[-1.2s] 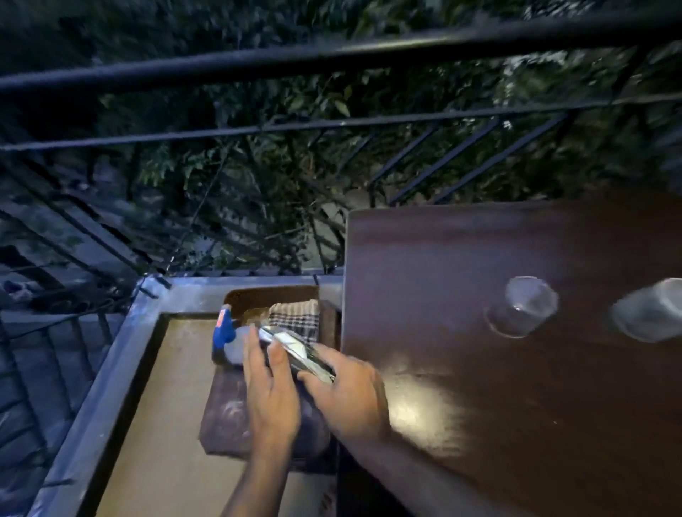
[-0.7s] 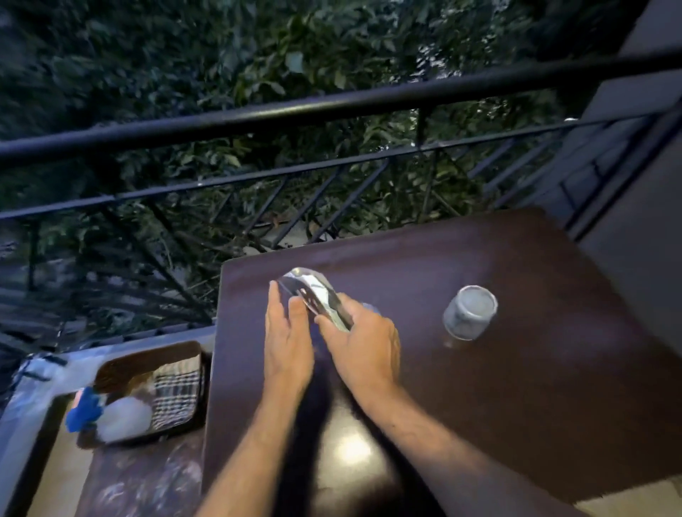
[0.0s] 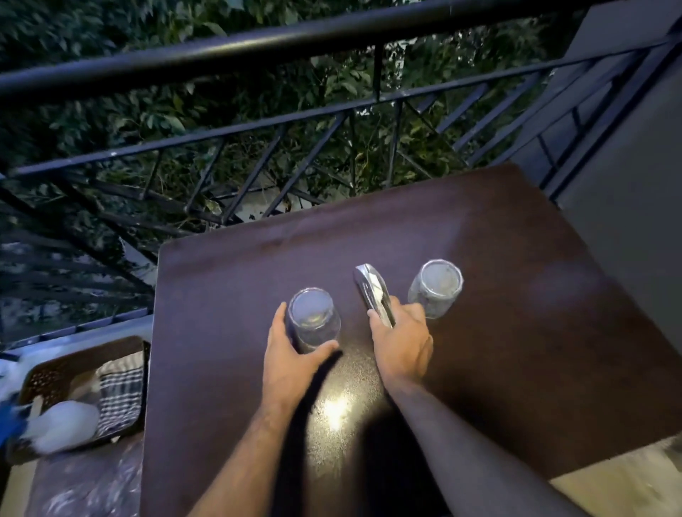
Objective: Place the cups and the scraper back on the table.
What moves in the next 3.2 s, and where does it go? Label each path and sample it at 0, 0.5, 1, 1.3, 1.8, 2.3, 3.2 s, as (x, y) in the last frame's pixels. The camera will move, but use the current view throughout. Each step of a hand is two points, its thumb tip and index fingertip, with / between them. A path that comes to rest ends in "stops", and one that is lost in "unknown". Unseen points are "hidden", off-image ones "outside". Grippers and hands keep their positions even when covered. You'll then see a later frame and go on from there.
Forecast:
clear glass cup: (313, 318) (317, 314) (328, 308) (332, 306) (334, 304) (335, 304) (339, 309)
frosted faceted glass cup: (435, 288) (435, 288) (436, 287) (433, 281) (445, 275) stops
left hand: (342, 349)/(291, 304) (342, 332)/(303, 301) (353, 326)/(312, 298) (357, 324)/(317, 296) (359, 322)/(320, 296) (359, 322)/(320, 296) (310, 256)/(276, 231)
right hand: (370, 311)/(383, 306) (363, 320)/(383, 304) (429, 306)/(472, 278) (417, 301)/(449, 260) (365, 319)/(385, 288) (369, 310)/(387, 296) (416, 234)/(416, 195)

